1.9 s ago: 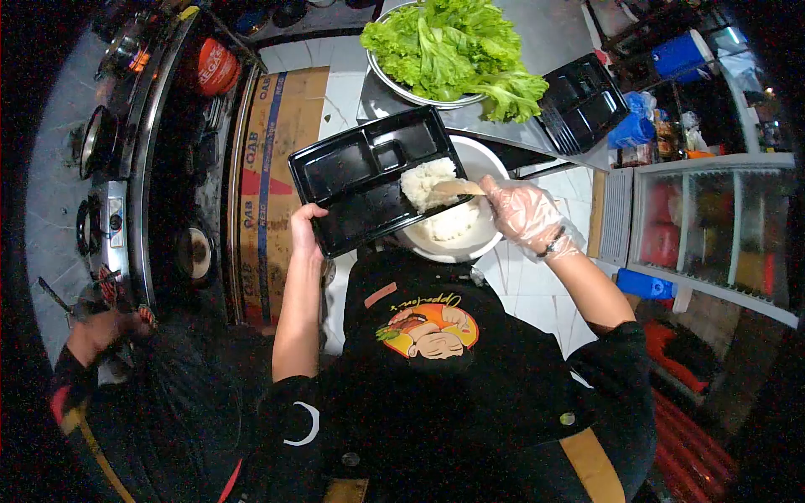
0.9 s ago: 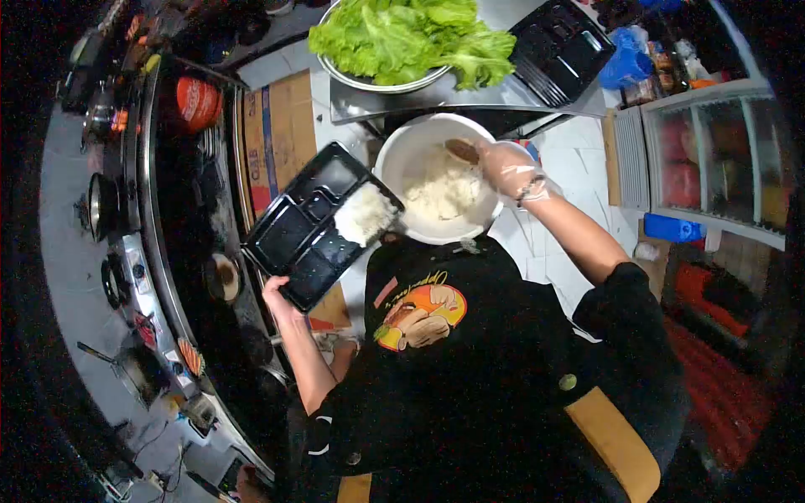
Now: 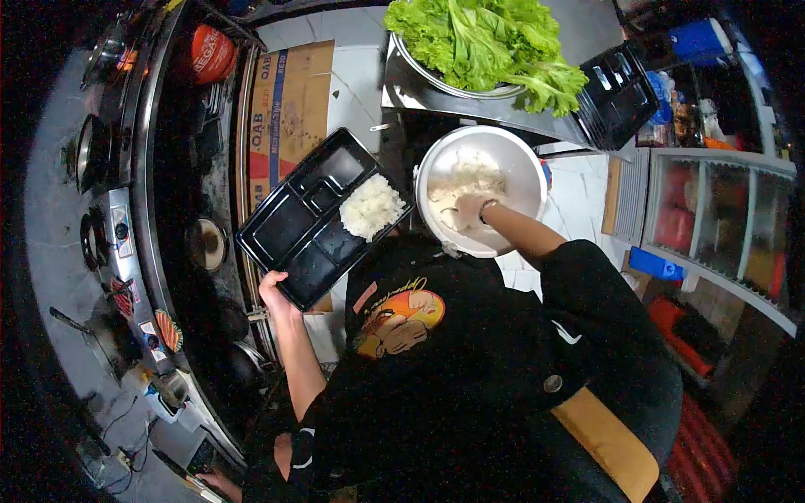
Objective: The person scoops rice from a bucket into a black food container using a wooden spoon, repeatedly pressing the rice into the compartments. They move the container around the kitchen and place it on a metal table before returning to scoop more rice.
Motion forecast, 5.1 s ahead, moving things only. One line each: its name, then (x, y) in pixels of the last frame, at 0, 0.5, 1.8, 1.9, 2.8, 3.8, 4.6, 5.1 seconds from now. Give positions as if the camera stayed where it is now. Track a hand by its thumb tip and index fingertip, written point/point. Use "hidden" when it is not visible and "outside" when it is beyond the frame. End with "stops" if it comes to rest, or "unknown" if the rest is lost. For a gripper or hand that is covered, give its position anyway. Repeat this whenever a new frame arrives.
black compartment food container: (323, 219) (370, 196) (393, 206) (399, 207) (446, 211) (407, 247) (500, 193) (466, 194)
left hand: (280, 271)/(284, 254) (317, 240)/(326, 221) (343, 255)/(340, 257) (345, 255)/(343, 255) (382, 259)/(382, 254) (370, 292)/(371, 271) (435, 224)/(432, 222) (400, 231)/(396, 231)
right hand: (463, 216)/(469, 212) (517, 200)/(502, 180) (516, 211)/(515, 197) (519, 207)/(519, 193) (484, 258)/(470, 253) (443, 271)/(429, 273) (589, 280)/(593, 263) (507, 257)/(498, 253)

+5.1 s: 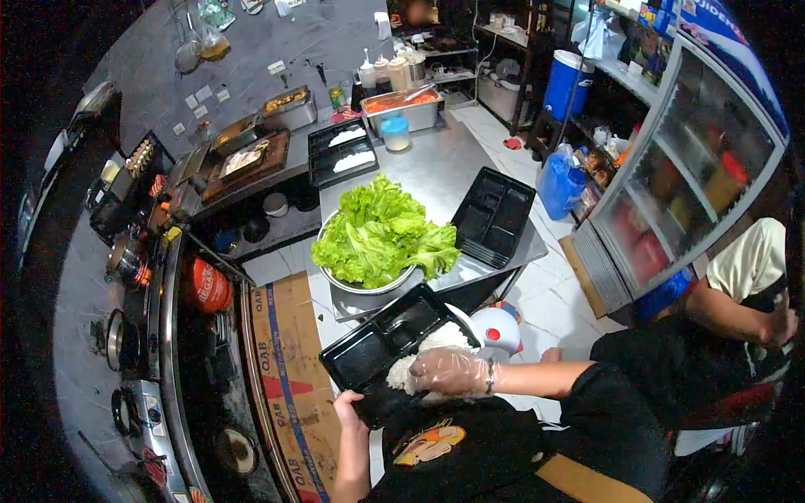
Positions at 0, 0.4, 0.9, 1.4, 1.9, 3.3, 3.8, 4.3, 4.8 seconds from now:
black compartment food container: (394, 353) (390, 357) (397, 355) (401, 360) (389, 374) (385, 358) (386, 353) (370, 359) (373, 357)
left hand: (356, 391)/(355, 392) (354, 397)/(362, 389) (362, 393)/(368, 382) (365, 400)/(372, 386) (364, 409)/(363, 407) (349, 402)/(354, 386) (345, 396)/(353, 385) (336, 401)/(345, 381) (343, 396)/(342, 374)
right hand: (427, 380)/(419, 380) (436, 374)/(428, 374) (455, 361)/(446, 361) (463, 360)/(457, 354) (415, 408)/(402, 407) (449, 337)/(437, 337) (460, 354)/(446, 353) (437, 333)/(422, 324) (416, 350)/(401, 344)

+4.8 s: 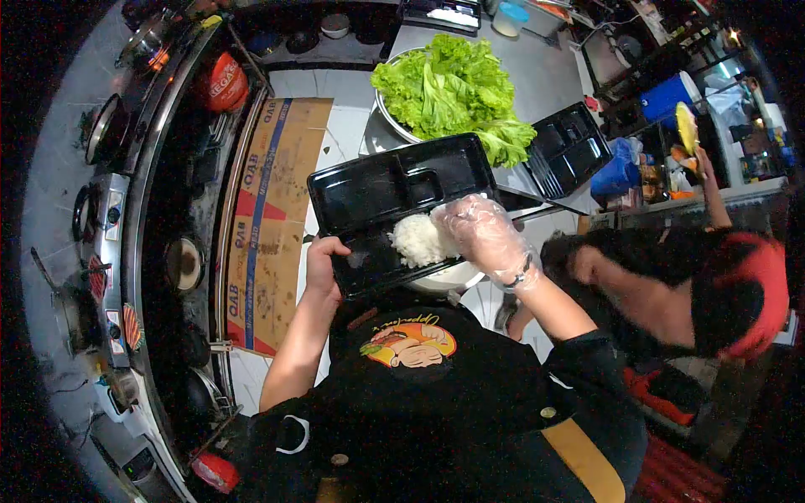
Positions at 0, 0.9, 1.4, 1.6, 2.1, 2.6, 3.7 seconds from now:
black compartment food container: (402, 214) (444, 220) (438, 200) (416, 120) outside outside outside
left hand: (345, 246)/(355, 218) (375, 254)/(376, 230) (358, 238)/(374, 213) (313, 165)/(328, 139) (351, 2)/(355, 1) (412, 7)/(414, 7) (439, 11)/(441, 6)
right hand: (456, 230)/(445, 216) (443, 266)/(444, 257) (484, 246)/(475, 233) (569, 168)/(567, 162) (459, 225)/(458, 229) (438, 230)/(436, 233) (441, 215)/(443, 223)

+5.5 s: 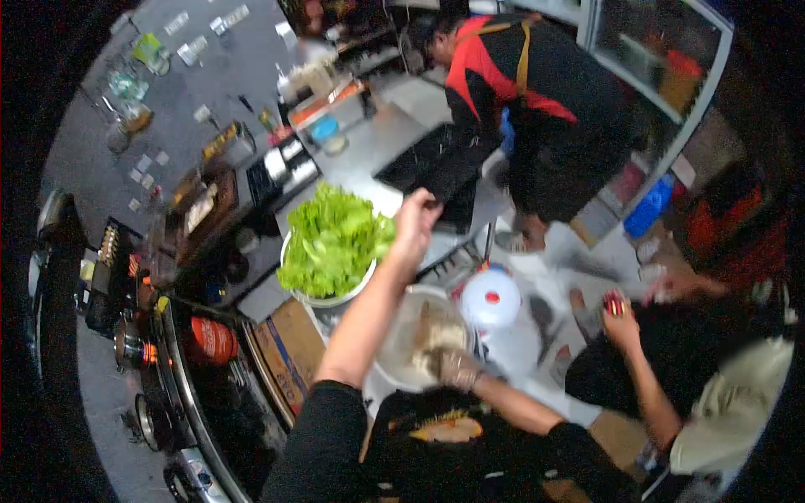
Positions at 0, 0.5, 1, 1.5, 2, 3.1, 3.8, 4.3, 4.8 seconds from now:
black compartment food container: (434, 163) (304, 336) (295, 364) (305, 389) (315, 397) (310, 385) (333, 370) (347, 364) (343, 369)
wooden rice spoon: (424, 324) (424, 324) hidden hidden hidden (423, 336) (380, 342) (380, 340) (381, 333)
left hand: (427, 192)/(424, 193) (272, 386)/(269, 371) (283, 400)/(286, 399) (286, 423)/(297, 427) (292, 450)/(303, 443) (282, 433)/(291, 421) (298, 408)/(308, 396) (306, 402)/(318, 390) (302, 404)/(312, 390)
right hand: (435, 359)/(428, 354) (425, 335)/(428, 332) (412, 325)/(416, 324) (421, 316)/(425, 316) (435, 334)/(439, 333) (435, 332)/(421, 338) (398, 326)/(373, 324) (400, 317)/(368, 322) (402, 325)/(392, 312)

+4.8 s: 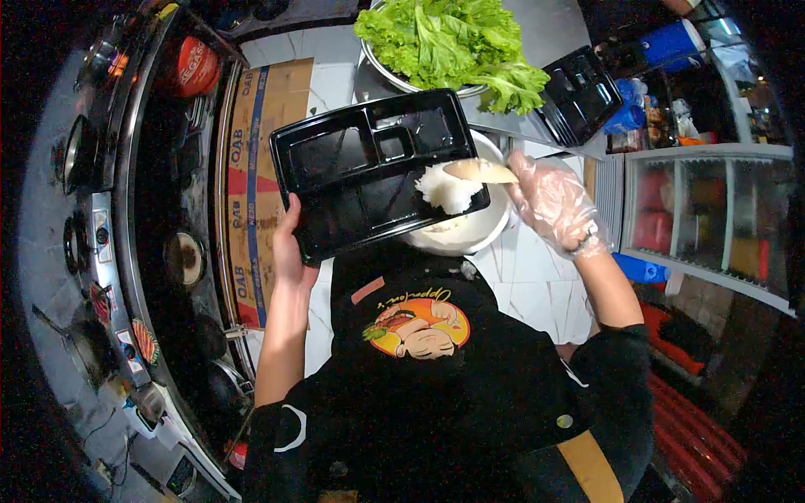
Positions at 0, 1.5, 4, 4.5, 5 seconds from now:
black compartment food container: (379, 175) (378, 158) hidden (330, 163) (377, 175)
wooden rice spoon: (475, 171) (453, 170) (455, 192) hidden hidden
left hand: (294, 192)/(316, 177) (291, 165)/(311, 153) unknown
right hand: (510, 184)/(510, 162) (497, 179)/(496, 171) (429, 218)/(427, 207) (472, 210)/(462, 184) (399, 219)/(388, 176)

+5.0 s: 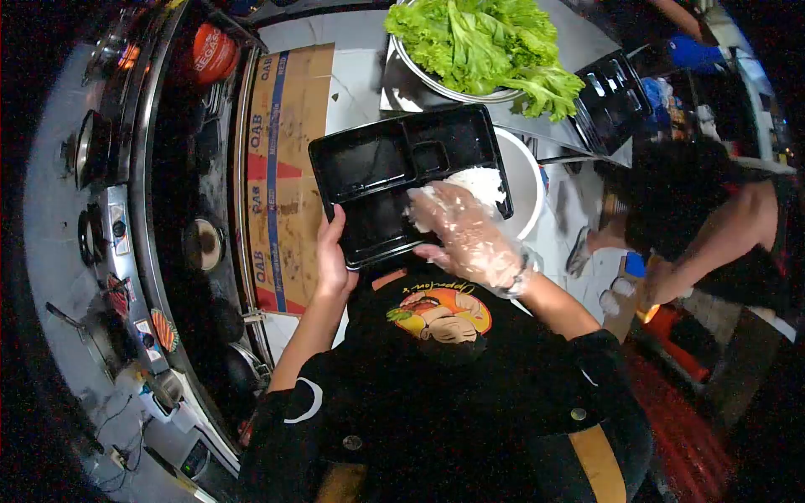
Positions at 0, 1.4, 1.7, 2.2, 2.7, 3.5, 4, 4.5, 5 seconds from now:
black compartment food container: (410, 184) (438, 186) (437, 188) (438, 183) (407, 184) (480, 157) (481, 154) (465, 152) (465, 152)
left hand: (334, 202)/(354, 190) (363, 189)/(382, 177) (359, 191)/(379, 181) (360, 190)/(376, 180) (330, 199)/(345, 189) (420, 144)/(413, 146) (414, 147)/(398, 137) (526, 253)/(520, 238) (534, 244)/(528, 230)
right hand: (433, 233)/(424, 191) (453, 234)/(435, 206) (459, 233)/(442, 206) (453, 239)/(428, 220) (535, 193)/(544, 172) (545, 154)/(546, 151) (551, 155)/(556, 150) (571, 153)/(571, 133) (561, 144)/(562, 122)

